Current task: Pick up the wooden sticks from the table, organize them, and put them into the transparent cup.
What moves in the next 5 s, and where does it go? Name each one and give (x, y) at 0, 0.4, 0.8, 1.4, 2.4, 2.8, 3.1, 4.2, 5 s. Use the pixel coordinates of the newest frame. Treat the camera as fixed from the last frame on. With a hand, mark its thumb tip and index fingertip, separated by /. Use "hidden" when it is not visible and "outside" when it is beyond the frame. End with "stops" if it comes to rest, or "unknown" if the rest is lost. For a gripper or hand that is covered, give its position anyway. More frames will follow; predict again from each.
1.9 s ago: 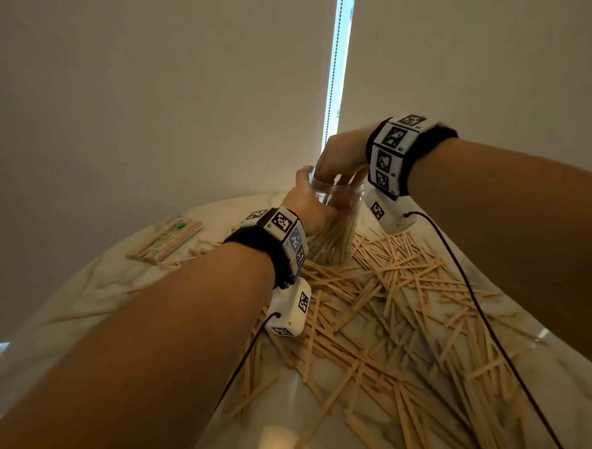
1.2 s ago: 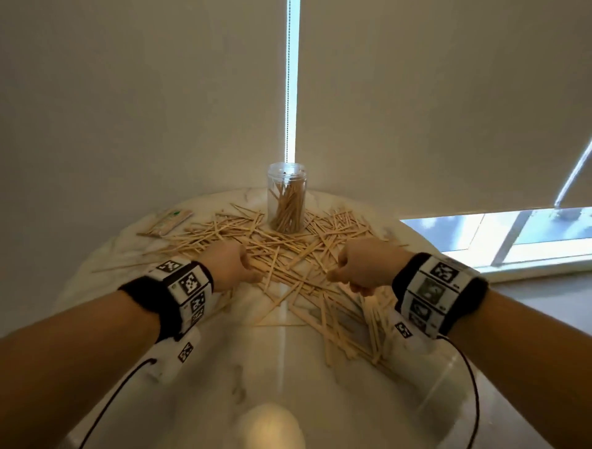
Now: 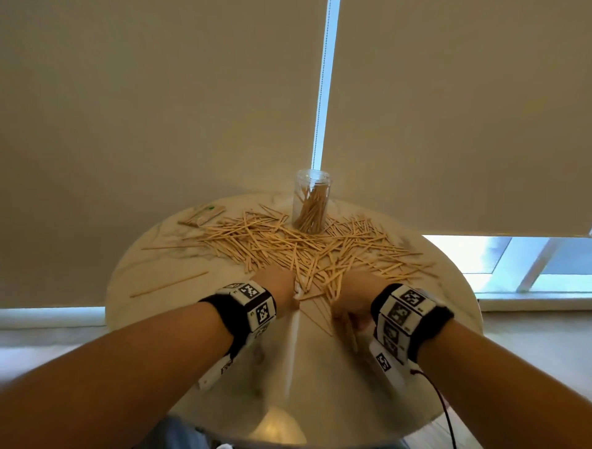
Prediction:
bundle of wooden sticks: hidden hidden hidden (350, 291) (269, 201) (279, 194) (292, 219) (278, 271) (286, 282)
left hand: (300, 298)/(289, 285) (285, 300)/(286, 299) (273, 307)/(273, 298) (294, 262)/(277, 286) (276, 200)/(285, 206) (282, 186)/(284, 209) (313, 215)/(299, 230) (279, 284)/(279, 279) (284, 284)/(289, 275)
right hand: (329, 308)/(348, 312) (329, 323)/(345, 309) (339, 321)/(352, 310) (339, 299)/(348, 302) (284, 237)/(293, 237) (296, 212)/(296, 213) (294, 175)/(286, 182) (325, 316)/(340, 312) (333, 298)/(336, 302)

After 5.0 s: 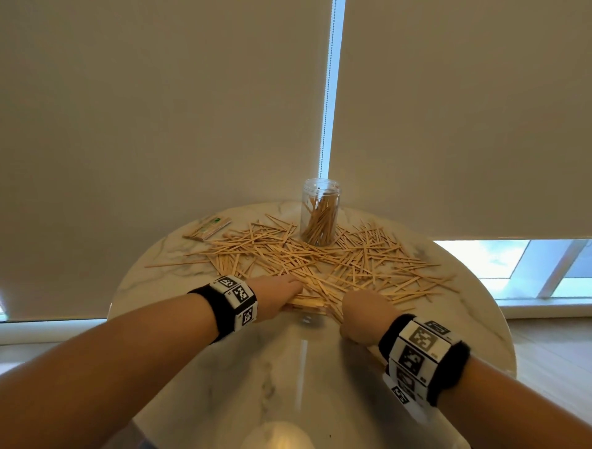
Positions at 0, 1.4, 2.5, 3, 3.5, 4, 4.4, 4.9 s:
bundle of wooden sticks: (296, 302) (277, 235) (268, 231) (268, 225) (297, 234) (300, 243) (271, 233) (281, 231)
left hand: (294, 304)/(298, 294) (285, 220)/(291, 226) (273, 209)/(276, 214) (272, 198)/(276, 212) (312, 249)/(294, 263) (314, 251)/(314, 261) (280, 195)/(281, 212) (300, 214)/(307, 232)
right hand: (347, 320)/(351, 325) (308, 234)/(300, 236) (270, 256)/(279, 263) (283, 280)/(283, 289) (317, 189)/(310, 196) (298, 206)/(296, 217) (264, 291)/(279, 276) (282, 254)/(291, 271)

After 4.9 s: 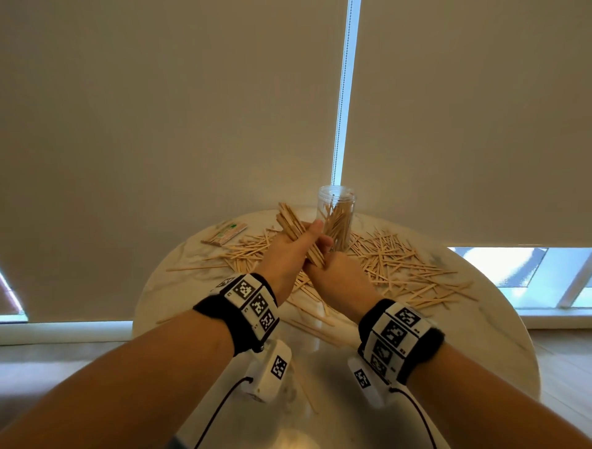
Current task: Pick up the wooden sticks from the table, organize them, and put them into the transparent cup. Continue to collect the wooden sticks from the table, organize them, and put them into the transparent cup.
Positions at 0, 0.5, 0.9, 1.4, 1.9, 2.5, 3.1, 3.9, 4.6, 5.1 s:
bundle of wooden sticks: (302, 237) (314, 255) (323, 260) (322, 246) (353, 175) (341, 216) hidden hidden hidden hidden
left hand: (320, 221)/(328, 238) (304, 203)/(313, 210) (317, 213)/(327, 244) (319, 221)/(318, 240) (334, 213)/(308, 188) (335, 215)/(320, 192) (331, 232)/(312, 219) (300, 358)/(304, 357) (236, 289)/(226, 293) (283, 274)/(253, 273)
right hand: (303, 259)/(312, 276) (320, 269)/(333, 284) (330, 268)/(339, 274) (316, 252)/(337, 253) (347, 170)/(366, 175) (336, 205)/(339, 201) (333, 186)/(338, 191) (354, 333)/(369, 338) (305, 319)/(314, 315) (319, 320)/(329, 313)

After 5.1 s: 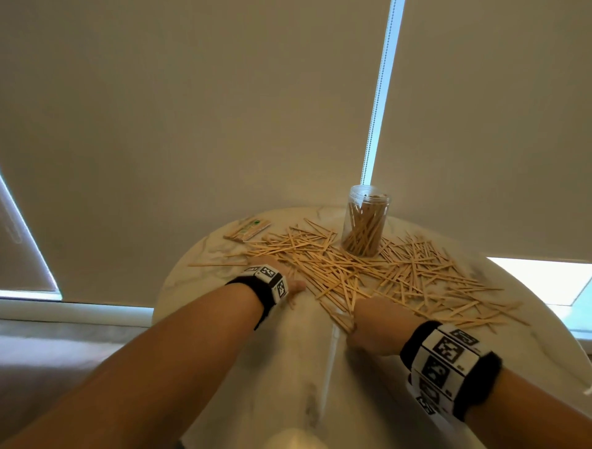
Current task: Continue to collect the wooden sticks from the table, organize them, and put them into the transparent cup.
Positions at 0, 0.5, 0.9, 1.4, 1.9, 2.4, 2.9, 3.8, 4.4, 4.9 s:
bundle of wooden sticks: hidden hidden (368, 279) (346, 262) (335, 257) (349, 254) (352, 273) (315, 236) (232, 248) (269, 236)
left hand: (307, 279)/(276, 275) (302, 288)/(295, 286) (312, 264)/(313, 277) (347, 256)/(348, 264) (342, 244)/(348, 260) (355, 247)/(365, 262) (374, 272)/(372, 287) (326, 226)/(328, 240) (234, 258)/(228, 258) (283, 249)/(270, 231)
right hand: (346, 334)/(356, 327) (358, 329)/(363, 325) (364, 279)/(374, 296) (342, 274)/(341, 283) (337, 263)/(337, 269) (360, 224)/(345, 251) (345, 237)/(335, 253) (312, 306)/(315, 309) (349, 301)/(361, 292) (358, 291)/(364, 292)

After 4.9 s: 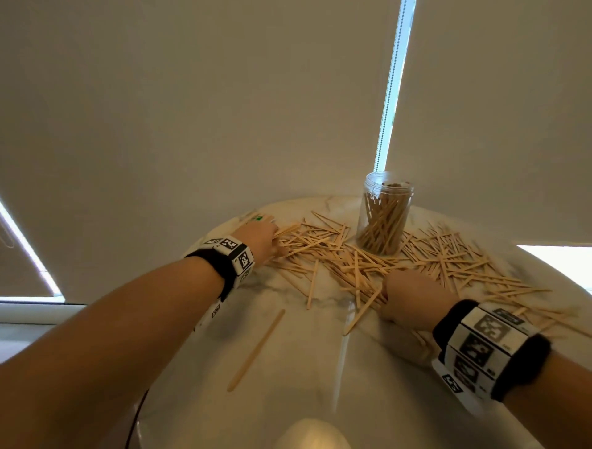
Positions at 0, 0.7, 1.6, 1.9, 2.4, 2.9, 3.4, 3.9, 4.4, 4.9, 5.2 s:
bundle of wooden sticks: (273, 236) (300, 279) (307, 252) (315, 242) (344, 256) (339, 241) (356, 246) (370, 263) (318, 246) (320, 233) (341, 234)
left hand: (290, 251)/(275, 229) (305, 293)/(294, 285) (325, 234)/(322, 254) (329, 221)/(331, 235) (357, 247)/(363, 249) (354, 235)/(356, 236) (374, 256)/(377, 259) (398, 261)/(395, 271) (330, 215)/(330, 227) (333, 212)/(333, 226) (359, 229)/(375, 234)
right hand: (382, 302)/(391, 304) (394, 309)/(402, 314) (382, 282)/(379, 290) (373, 270)/(369, 277) (357, 271)/(345, 276) (358, 255)/(370, 252) (378, 148)/(384, 124) (358, 189)/(344, 205) (318, 337)/(332, 314) (321, 320)/(319, 299) (338, 276)/(331, 274)

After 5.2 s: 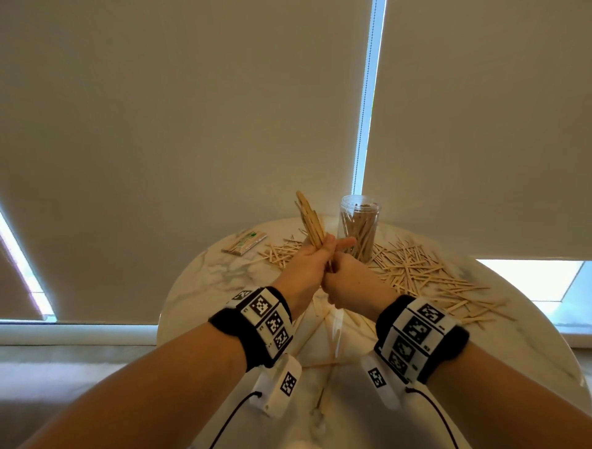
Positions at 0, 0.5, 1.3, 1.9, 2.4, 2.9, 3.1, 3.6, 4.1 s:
bundle of wooden sticks: (318, 239) (323, 265) (326, 264) (331, 269) (338, 270) (339, 266) (339, 268) (367, 231) (361, 213)
left hand: (330, 234)/(343, 239) (303, 211)/(316, 222) (313, 225)/(314, 226) (325, 232)/(337, 254) (344, 245)/(336, 261) (333, 241)/(332, 256) (319, 224)/(332, 245) (326, 219)/(336, 230) (371, 223)/(338, 198)
right hand: (316, 270)/(312, 270) (322, 285)/(340, 303) (325, 274)/(332, 273) (337, 278)/(344, 277) (346, 274)/(354, 275) (343, 266)/(354, 269) (348, 268)/(355, 271) (355, 230)/(374, 247) (355, 196)/(375, 196)

